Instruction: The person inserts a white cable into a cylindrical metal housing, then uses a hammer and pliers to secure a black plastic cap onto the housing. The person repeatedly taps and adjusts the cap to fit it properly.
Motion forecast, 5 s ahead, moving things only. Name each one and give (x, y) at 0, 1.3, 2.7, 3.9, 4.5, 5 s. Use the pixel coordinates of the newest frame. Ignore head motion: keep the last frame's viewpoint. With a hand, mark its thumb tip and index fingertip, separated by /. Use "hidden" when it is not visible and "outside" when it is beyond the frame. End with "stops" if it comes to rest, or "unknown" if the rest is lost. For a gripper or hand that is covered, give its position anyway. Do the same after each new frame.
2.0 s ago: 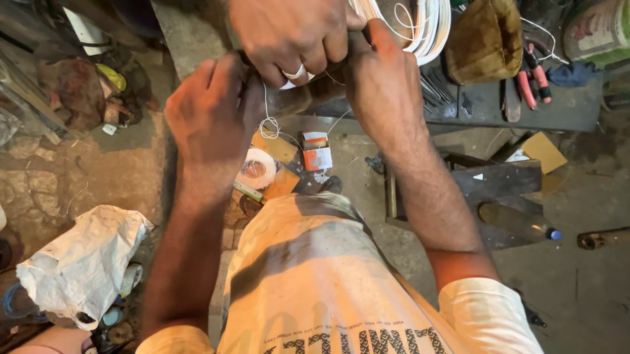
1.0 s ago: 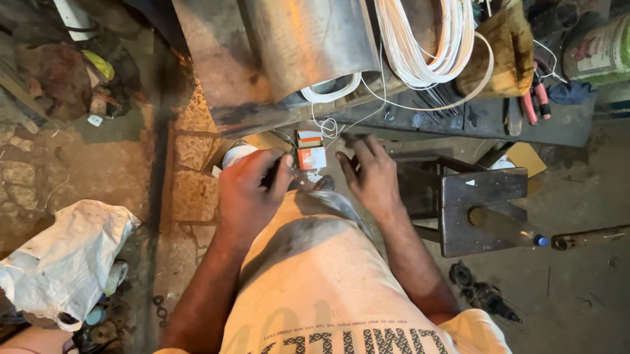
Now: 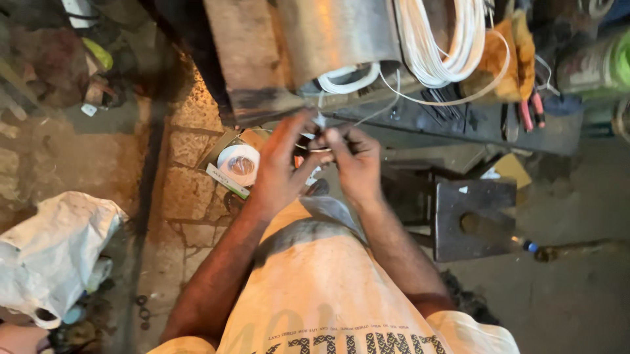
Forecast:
thin black stick: hidden hidden (462, 137) (415, 199) (369, 182) (349, 188)
left hand: (327, 158)/(311, 113) (281, 68)/(274, 17) (330, 143)/(328, 127) (394, 203)/(407, 185) (324, 141)/(328, 106) (312, 136)/(320, 84)
right hand: (333, 131)/(326, 137) (311, 124)/(307, 90) (476, 152)/(481, 151) (430, 207)/(430, 191) (379, 189)/(385, 177) (361, 197)/(364, 184)

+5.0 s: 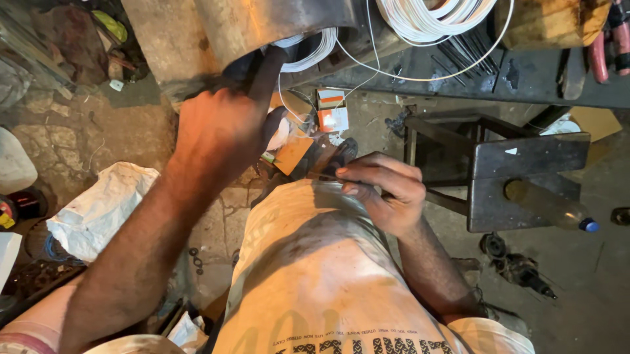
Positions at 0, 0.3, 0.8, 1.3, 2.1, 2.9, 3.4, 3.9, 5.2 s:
thin black stick: (328, 177) (336, 165) (283, 63) hidden hidden hidden hidden hidden hidden
small white cable coil with loose end: (307, 53) (308, 53) (326, 43) (331, 44) (337, 44) (336, 46) (332, 49) (326, 52) (314, 56)
left hand: (281, 115)/(278, 49) (278, 123)/(277, 47) (269, 126)/(273, 53) (271, 131)/(279, 60) (260, 135)/(280, 62) (258, 139)/(276, 86) (218, 76)/(196, 12) (240, 93)/(223, 10) (247, 90)/outside
right hand: (343, 186)/(346, 171) (345, 167)/(349, 154) (298, 74)/(292, 55) (293, 69)/(292, 53) (290, 77)/(294, 52) (281, 90)/(287, 58) (275, 93)/(281, 60) (282, 85)/(274, 56) (276, 90)/(278, 70)

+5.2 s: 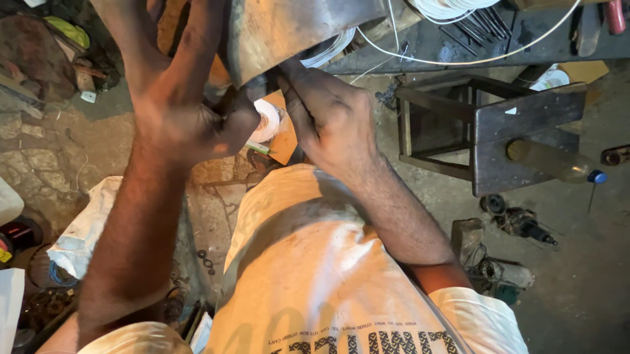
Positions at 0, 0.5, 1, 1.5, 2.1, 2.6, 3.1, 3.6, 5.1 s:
small white cable coil with loose end: (331, 47) (330, 49) (329, 48) (327, 48) (334, 43) (336, 43) (332, 46) (331, 46) (329, 28)
left hand: (259, 95)/outside (255, 81)/outside (283, 118)/(285, 71) (286, 117)/(280, 53) (274, 119)/(276, 61) (275, 121)/(276, 61) (223, 139)/(226, 104) (156, 44)/(142, 14) (181, 28)/(186, 19)
right hand: (286, 88)/(287, 66) (295, 91)/(290, 67) (303, 101)/(298, 74) (321, 105)/(315, 82) (307, 84)/(298, 60) (304, 85)/(293, 50) (294, 91)/(288, 66) (273, 88)/(281, 60) (300, 60)/(282, 33)

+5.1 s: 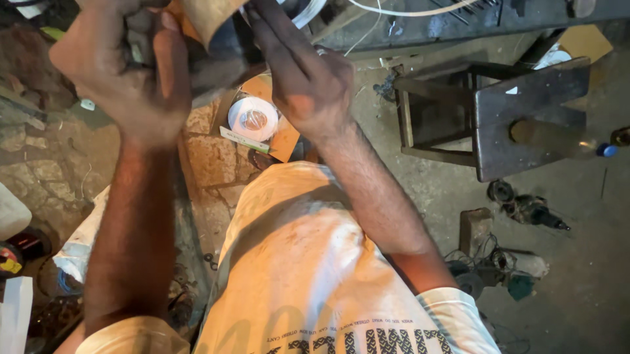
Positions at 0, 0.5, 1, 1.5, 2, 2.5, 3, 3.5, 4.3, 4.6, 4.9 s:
small white cable coil with loose end: (307, 12) outside outside outside outside outside outside outside outside outside outside
left hand: (153, 18)/(157, 9) outside (172, 5)/outside (190, 23)/(185, 4) (182, 12)/(179, 3) (183, 13)/(179, 2) (194, 38)/(184, 20) (198, 50)/(181, 33) (164, 13)/(178, 8) (200, 3)/outside (215, 11)/outside
right hand: (281, 48)/(258, 19) (282, 47)/(274, 11) (269, 20)/(266, 24) (278, 17)/(272, 31) (313, 26)/(316, 6) (266, 35)/(277, 12) (272, 26)/(269, 24) (275, 37)/(265, 20) (258, 12)/outside (243, 16)/outside (251, 23)/outside

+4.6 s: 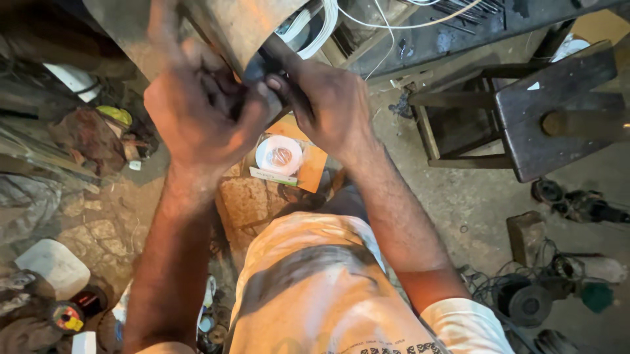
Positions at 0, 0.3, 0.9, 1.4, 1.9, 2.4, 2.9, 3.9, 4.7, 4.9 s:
small white cable coil with loose end: (313, 29) (317, 34) (318, 29) (312, 30) (320, 14) (317, 21) (319, 29) (321, 35) hidden hidden
left hand: (238, 79)/(176, 6) (249, 82)/(207, 28) (250, 80)/(191, 17) (245, 88)/(194, 10) (255, 89)/(199, 2) (255, 86)/(204, 4) (248, 91)/(205, 10) (252, 86)/(222, 43) (244, 106)/(189, 17) (248, 105)/(190, 16)
right hand: (273, 80)/(272, 40) (278, 84)/(277, 49) (284, 79)/(282, 44) (306, 69)/(306, 46) (318, 66)/(310, 41) (297, 77)/(293, 37) (288, 82)/(287, 53) (282, 64)/(285, 47) (295, 88)/(293, 74) (298, 87)/(293, 73)

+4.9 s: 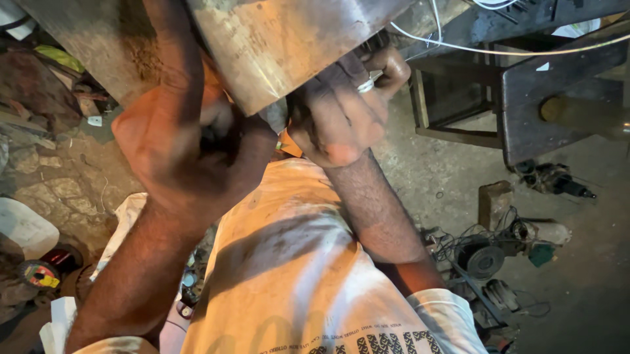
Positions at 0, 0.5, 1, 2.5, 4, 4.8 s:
red-handled pliers: hidden hidden hidden (563, 111) (365, 187) (340, 179)
flat dark wooden block: hidden hidden hidden (536, 154) (342, 169) (328, 138)
left hand: (247, 116)/(166, 6) (243, 113)/(159, 9) (223, 126)/(148, 84) (440, 206)/(489, 185) (332, 176)/(370, 157) (299, 167)/(358, 140)
right hand: (307, 85)/(303, 71) (298, 81)/(304, 73) (375, 116)/(388, 106) (541, 148)/(522, 109) (342, 202)/(330, 169) (295, 201)/(314, 167)

